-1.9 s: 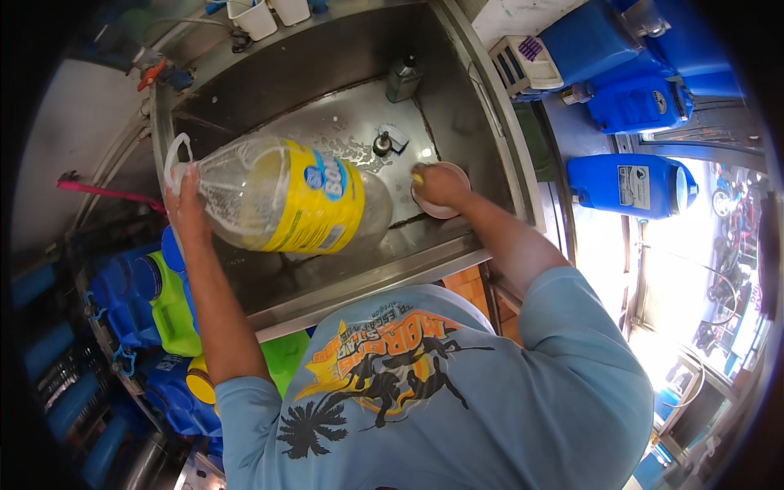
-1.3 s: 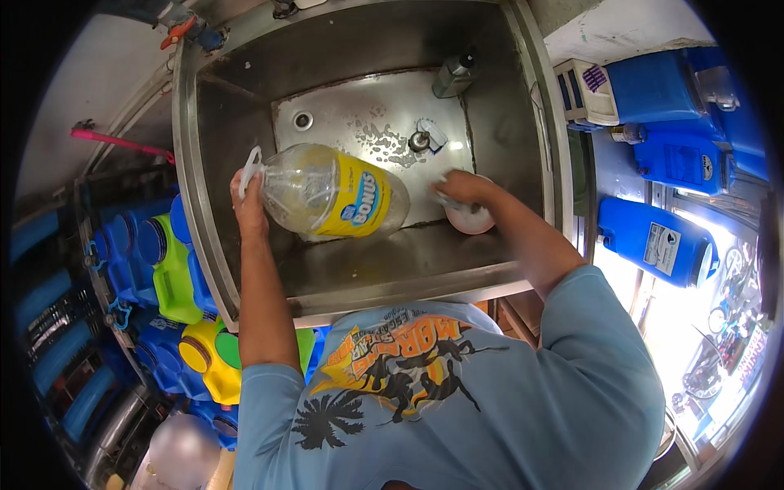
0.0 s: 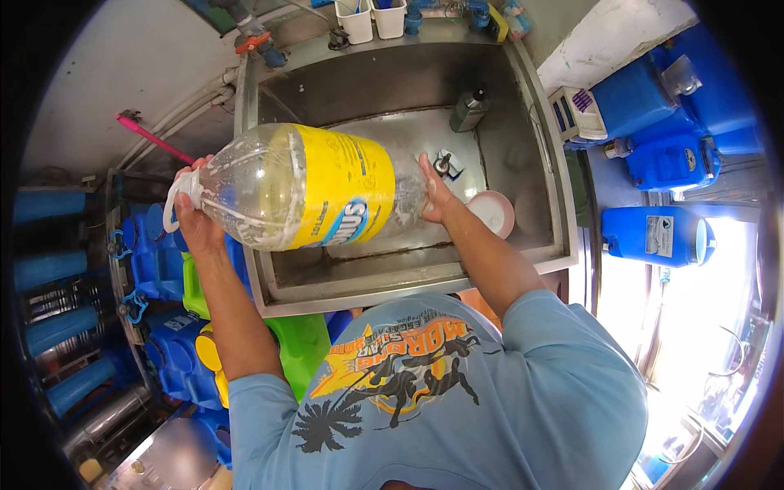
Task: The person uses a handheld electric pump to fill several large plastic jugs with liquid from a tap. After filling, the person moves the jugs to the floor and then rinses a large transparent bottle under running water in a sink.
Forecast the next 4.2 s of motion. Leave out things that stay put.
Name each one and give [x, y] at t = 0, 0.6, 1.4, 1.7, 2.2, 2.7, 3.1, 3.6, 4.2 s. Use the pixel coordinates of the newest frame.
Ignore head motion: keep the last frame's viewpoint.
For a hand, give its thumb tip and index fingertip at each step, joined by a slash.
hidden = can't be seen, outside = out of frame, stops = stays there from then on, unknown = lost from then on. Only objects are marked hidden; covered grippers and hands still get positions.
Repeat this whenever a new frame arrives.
large clear plastic bottle with yellow label: [312, 187] [285, 175] [313, 196] [300, 184] [305, 136] [310, 142] [345, 178] [350, 143] [350, 164]
yellow and green sponge: hidden [392, 138] [289, 122] [398, 161] [451, 128] [422, 83] [303, 116] [389, 157] [460, 201]
left hand: [184, 196]/[192, 165] [172, 208]/[178, 177] [244, 160]/[240, 145] [191, 167]/[199, 145] [176, 172]/[197, 158] [199, 184]/[189, 146] [294, 149]/[264, 132] [247, 142]/[237, 132] [272, 154]/[258, 139]
right hand: [417, 159]/[395, 172] [369, 141]/[377, 116] [305, 136]/[301, 129] [396, 162]/[397, 156] [435, 139]/[440, 114] [417, 90]/[420, 69] [329, 140]/[312, 116] [374, 190]/[370, 154] [452, 184]/[452, 186]

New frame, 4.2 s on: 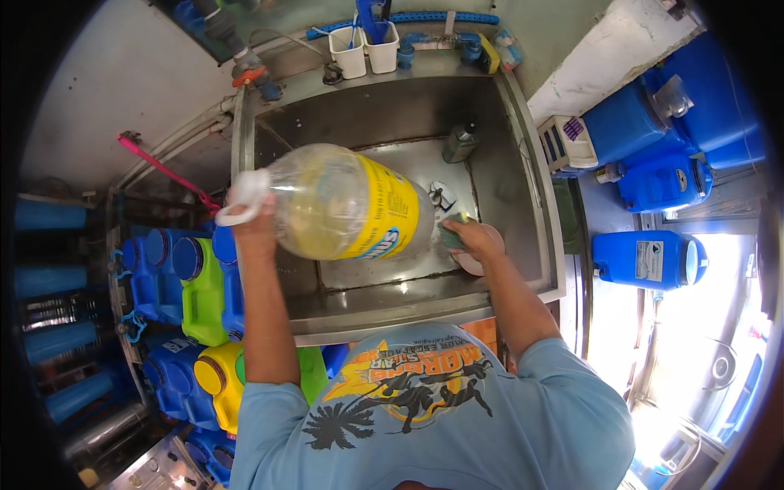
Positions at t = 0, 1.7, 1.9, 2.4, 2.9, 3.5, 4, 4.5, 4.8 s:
large clear plastic bottle with yellow label: [343, 205] [359, 178] [390, 189] [380, 181] [391, 181] [369, 184] [414, 179] [421, 154] [417, 164]
yellow and green sponge: [451, 236] hidden hidden hidden hidden hidden [474, 250] stops
left hand: [268, 194]/[254, 179] [405, 145]/[401, 141] [410, 140]/[404, 139] [332, 162]/[338, 166] [383, 130]/[370, 128] [333, 139]/[342, 143] [333, 156]/[339, 177] [346, 122]/[331, 108] [336, 153]/[333, 116]
right hand: [443, 219]/[444, 220] [390, 153]/[408, 138] [384, 166]/[404, 141] [371, 158]/[388, 138] [388, 168]/[408, 145] [361, 161]/[374, 138] [514, 150]/[515, 146] [487, 204]/[478, 200] [488, 200]/[476, 193]

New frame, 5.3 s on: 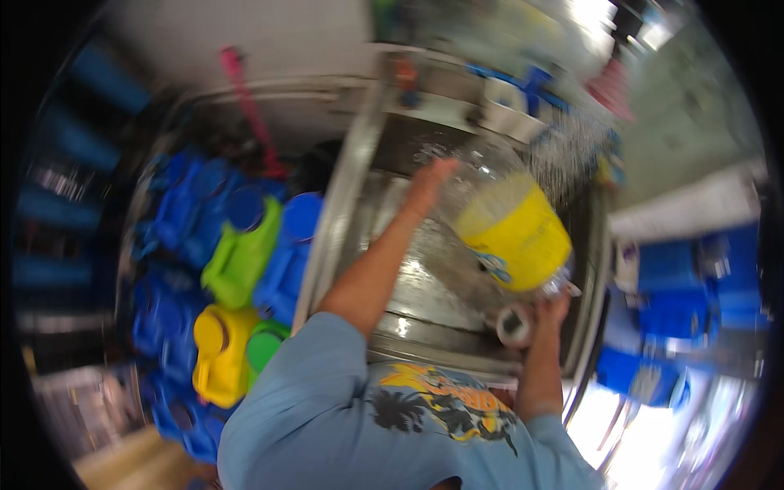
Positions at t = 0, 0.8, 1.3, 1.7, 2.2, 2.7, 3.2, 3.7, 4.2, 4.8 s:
large clear plastic bottle with yellow label: [506, 220] [471, 250] [470, 250] [466, 250] [490, 240] [470, 234] [476, 214] [470, 256] stops
left hand: [445, 165]/[449, 160] [493, 237]/[492, 200] [485, 249]/[490, 209] [485, 239]/[490, 205] [441, 211]/[444, 212] [404, 224]/[421, 237] [393, 227]/[414, 241] [482, 240]/[487, 206] [489, 248]/[494, 211] [482, 245]/[484, 213]
right hand: [565, 280]/[558, 271] [486, 214]/[496, 202] [480, 220]/[492, 209] [481, 225]/[489, 206] [528, 233]/[548, 210] [517, 196]/[554, 163] [515, 177]/[566, 150] [488, 216]/[514, 202] [480, 224]/[496, 213] [485, 238]/[483, 214]

